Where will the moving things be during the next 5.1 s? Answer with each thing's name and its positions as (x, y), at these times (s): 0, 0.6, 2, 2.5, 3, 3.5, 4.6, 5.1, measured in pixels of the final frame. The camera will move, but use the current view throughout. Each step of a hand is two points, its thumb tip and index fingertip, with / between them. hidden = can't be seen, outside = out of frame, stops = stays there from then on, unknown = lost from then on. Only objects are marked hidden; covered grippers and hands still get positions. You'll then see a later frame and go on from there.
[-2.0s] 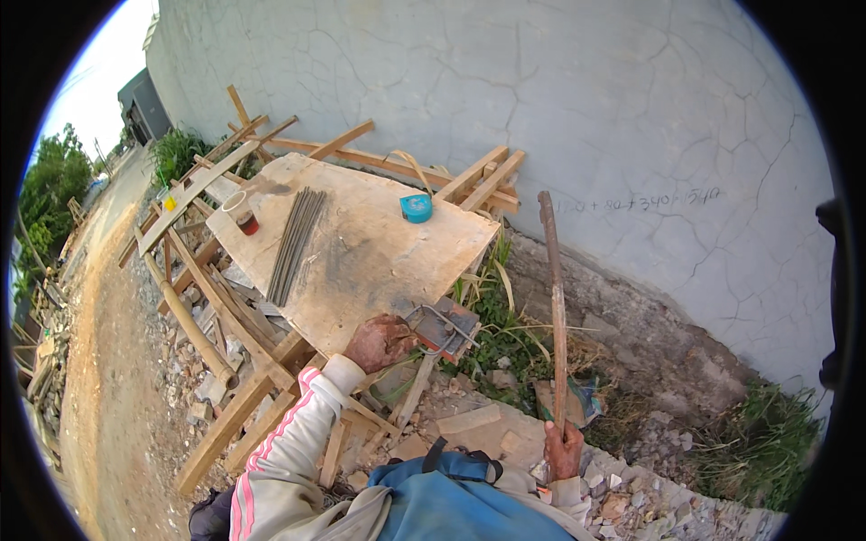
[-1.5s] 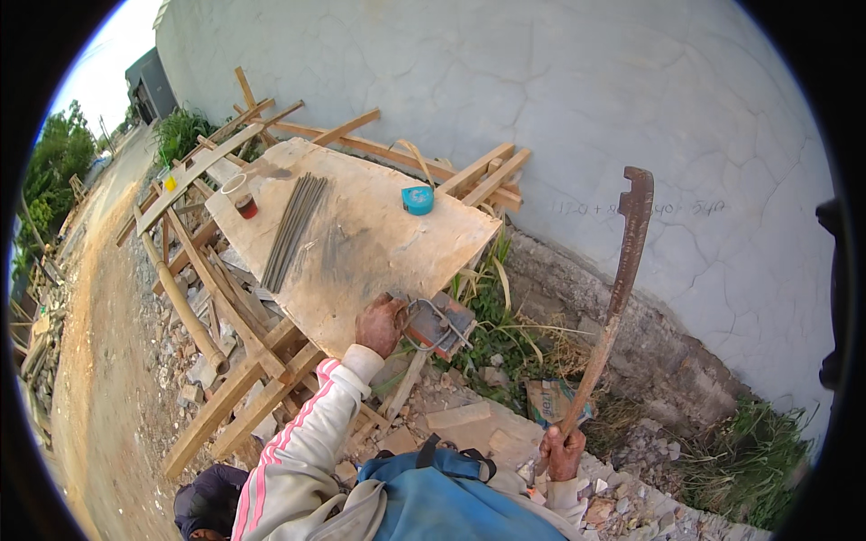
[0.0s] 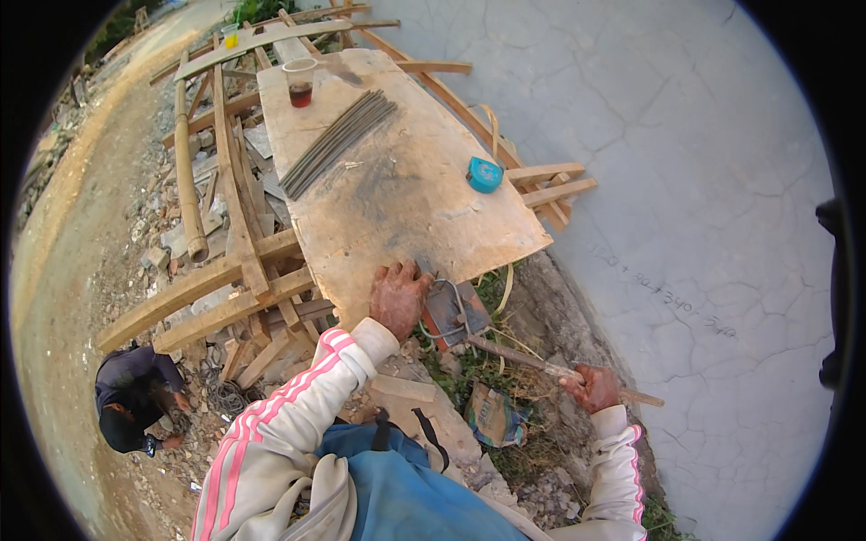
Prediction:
long rusty rebar bending key: (552, 369) (542, 371) (454, 429) (450, 425) (464, 412) (451, 426) (404, 433) (435, 429)
bent steel rebar stirrup: (444, 311) (441, 311) (456, 303) (462, 304) (455, 300) stops
left hand: (423, 289)/(426, 283) (423, 290)/(424, 283) (442, 283)/(442, 276) (444, 284)/(446, 277) (441, 287)/(442, 280) (439, 303)/(444, 290) (439, 340)/(442, 327) (441, 340)/(442, 328)
right hand: (559, 381)/(582, 383) (551, 383)/(571, 384) (434, 453)/(446, 463) (434, 468)/(434, 475) (452, 465)/(444, 478) (440, 484)/(430, 489) (356, 497)/(353, 507) (389, 501)/(385, 516)

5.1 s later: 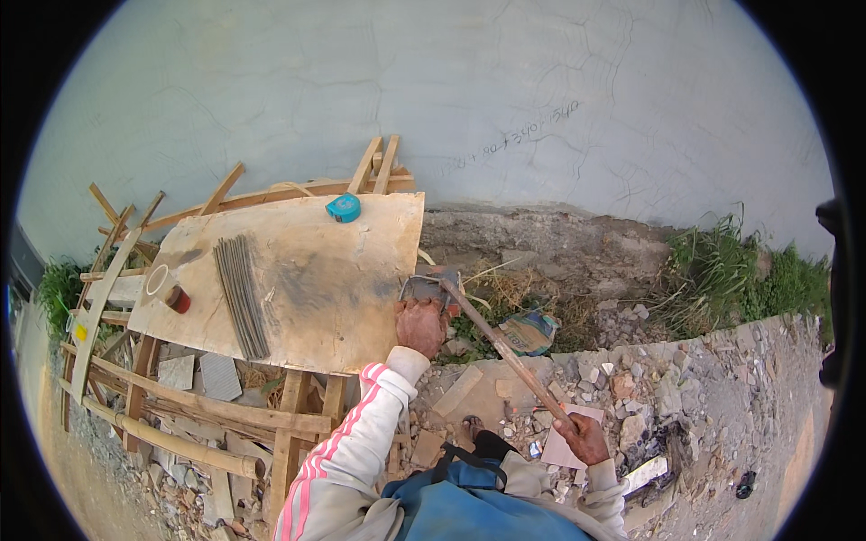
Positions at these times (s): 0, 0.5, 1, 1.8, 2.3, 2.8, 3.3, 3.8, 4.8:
long rusty rebar bending key: (511, 358) (494, 280) (517, 250) hidden hidden hidden hidden hidden (589, 292)
bent steel rebar stirrup: (422, 289) (393, 285) (419, 251) hidden hidden hidden hidden hidden hidden
left hand: (446, 315)/(437, 309) (381, 288)/(394, 293) (429, 262)/(438, 270) (392, 524)/(389, 525) (442, 506)/(436, 507) (436, 467)/(437, 465) (244, 319)/(239, 326) (247, 317)/(233, 326) (234, 310)/(247, 313)
right hand: (554, 422)/(566, 435) (542, 348)/(547, 364) (544, 309)/(556, 324) (532, 343)/(543, 351) (535, 347)/(545, 352) (543, 349)/(550, 355) (550, 345)/(556, 352) (560, 350)/(564, 357) (569, 360)/(573, 365)

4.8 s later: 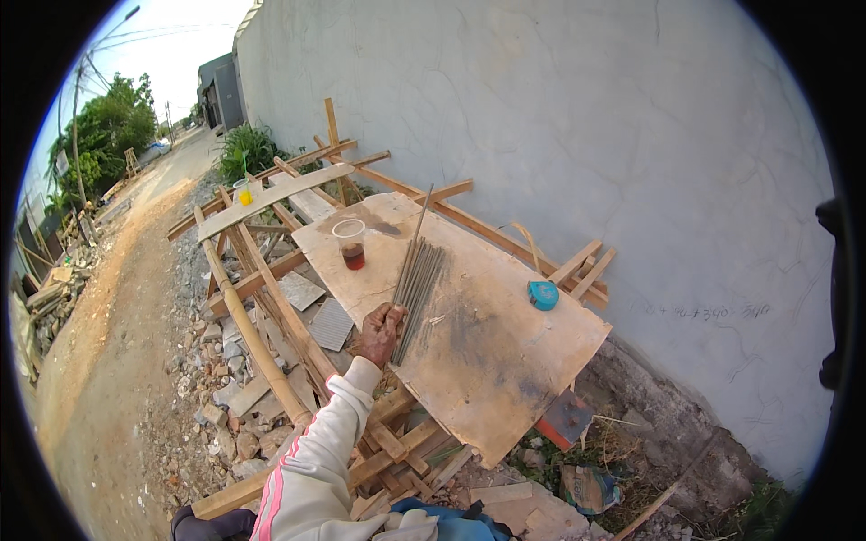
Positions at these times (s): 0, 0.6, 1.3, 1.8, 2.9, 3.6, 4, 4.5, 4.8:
long rusty rebar bending key: (666, 495) (641, 446) (609, 445) (598, 428) (611, 437) (635, 459) (635, 426) (629, 425) (624, 431)
thin steel rebar rod: (411, 253) (589, 388) (580, 425) (561, 408) (567, 413) (568, 419) stops
left hand: (400, 307)/(407, 317) (589, 432)/(597, 433) (562, 438)/(562, 431) (531, 398)/(535, 380) (539, 396)/(547, 380) (527, 394)/(539, 376) stops
right hand: (603, 539)/outside (608, 472)/(602, 469) (612, 481)/(611, 483) (597, 465)/(596, 466) (603, 469)/(604, 474) (646, 475)/(656, 475) (648, 434)/(656, 430) (644, 430)/(652, 425) (663, 432)/(673, 427)

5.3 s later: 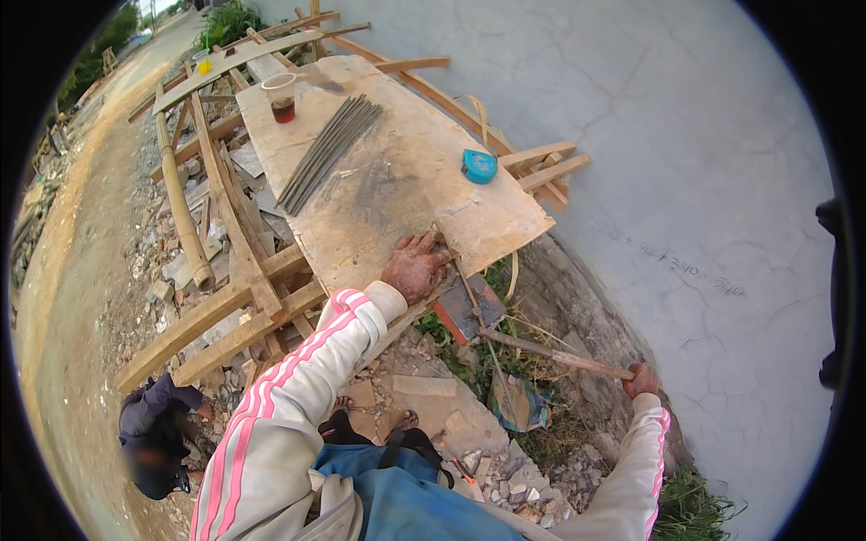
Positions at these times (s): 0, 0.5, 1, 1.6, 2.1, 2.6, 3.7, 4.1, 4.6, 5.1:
long rusty rebar bending key: (559, 356) (528, 404) (527, 398) (539, 386) (548, 391) (558, 397) (511, 422) (484, 432) (453, 436) (434, 433)
left hand: (437, 270)/(454, 253) (438, 272)/(454, 253) (462, 392)/(456, 387) (472, 413)/(468, 421) (477, 414)/(474, 420) (481, 416)/(478, 422) (426, 395)/(420, 378) (406, 369)/(405, 354) (397, 348)/(390, 335) (387, 343)/(387, 327)
right hand: (620, 372)/(629, 376) (583, 466)/(586, 469) (584, 457)/(584, 469) (589, 447)/(593, 453) (590, 455)/(594, 459) (593, 457)/(597, 462) (499, 520)/(512, 530) (449, 523)/outside (404, 517)/(403, 539) (374, 519)/(376, 535)

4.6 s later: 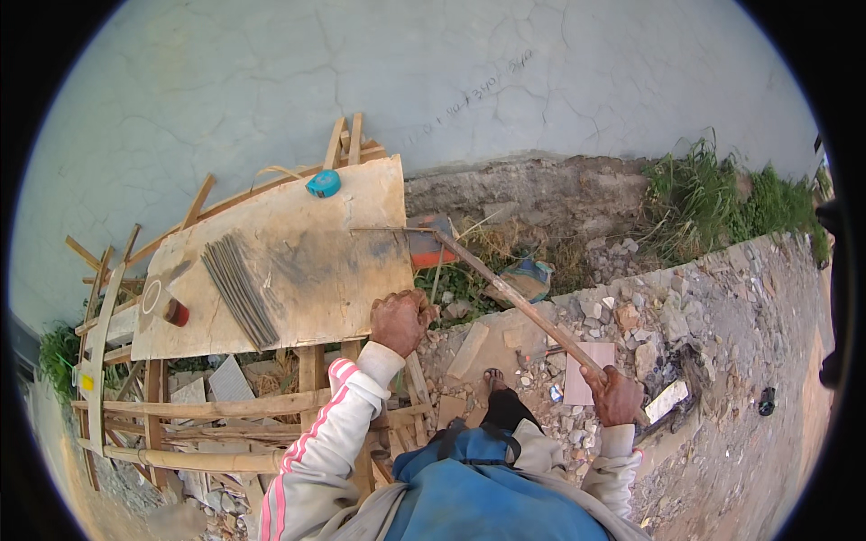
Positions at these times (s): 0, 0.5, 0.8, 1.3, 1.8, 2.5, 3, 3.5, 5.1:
long rusty rebar bending key: (525, 306) (516, 319) (507, 315) (550, 239) (491, 197) (455, 215) (455, 214) (452, 219) (494, 205)
thin steel rebar rod: (440, 235) (439, 235) (437, 236) (424, 190) (441, 210) (411, 239) (411, 243) (409, 244) (417, 242)
left hand: (432, 312)/(419, 313) (424, 317)/(411, 313) (435, 297)/(424, 288) (422, 245)/(416, 241) (433, 270)/(428, 277) (409, 295)/(396, 305) (408, 296)/(395, 306) (404, 289)/(390, 292) (407, 264)/(402, 258)
right hand: (582, 372)/(603, 386) (576, 398)/(592, 407) (547, 368)/(564, 371) (550, 291)/(555, 293) (515, 234)/(509, 237) (477, 245)/(478, 249) (483, 251)/(484, 255) (479, 250)/(480, 255) (510, 193)/(514, 188)

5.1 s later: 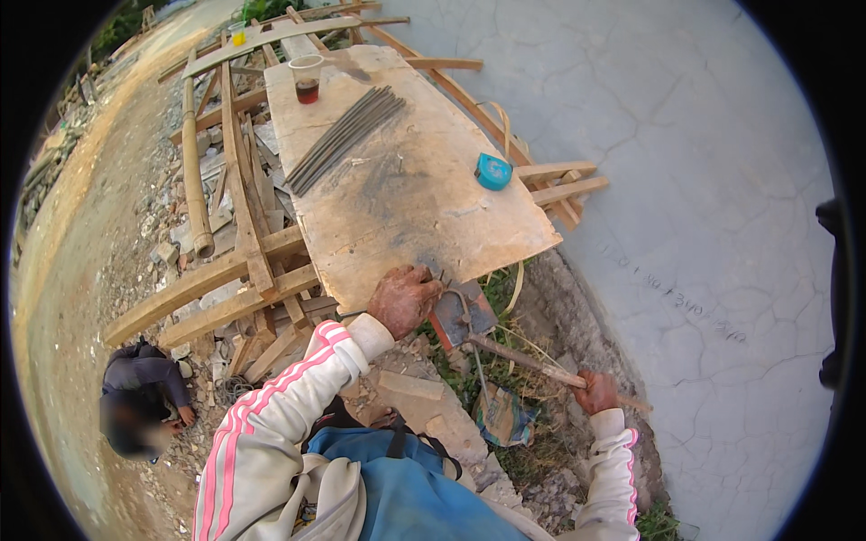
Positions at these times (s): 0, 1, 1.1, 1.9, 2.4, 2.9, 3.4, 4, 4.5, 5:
long rusty rebar bending key: (551, 371) (539, 415) (535, 417) (497, 445) (448, 448) (443, 448) (422, 443) (417, 445) (470, 426) (505, 345)
thin steel rebar rod: (461, 300) (468, 306) (467, 307) (476, 319) (474, 318) (475, 316) (475, 314) (471, 312) (470, 319) (478, 280)
left hand: (432, 298)/(437, 291) (437, 299)/(442, 293) (436, 299)/(442, 293) (434, 302)/(446, 293) (441, 309)/(451, 291) (412, 364)/(418, 346) (415, 339)/(413, 337) (431, 351)/(435, 333) (454, 335)/(444, 340) (434, 282)/(431, 289)
right hand: (569, 384)/(578, 386) (549, 430)/(555, 431) (543, 437)/(549, 439) (485, 473)/(499, 488) (430, 468)/(431, 491) (425, 462)/(426, 487) (404, 454)/(402, 477) (403, 451)/(400, 469) (436, 419)/(433, 419) (463, 361)/(463, 364)

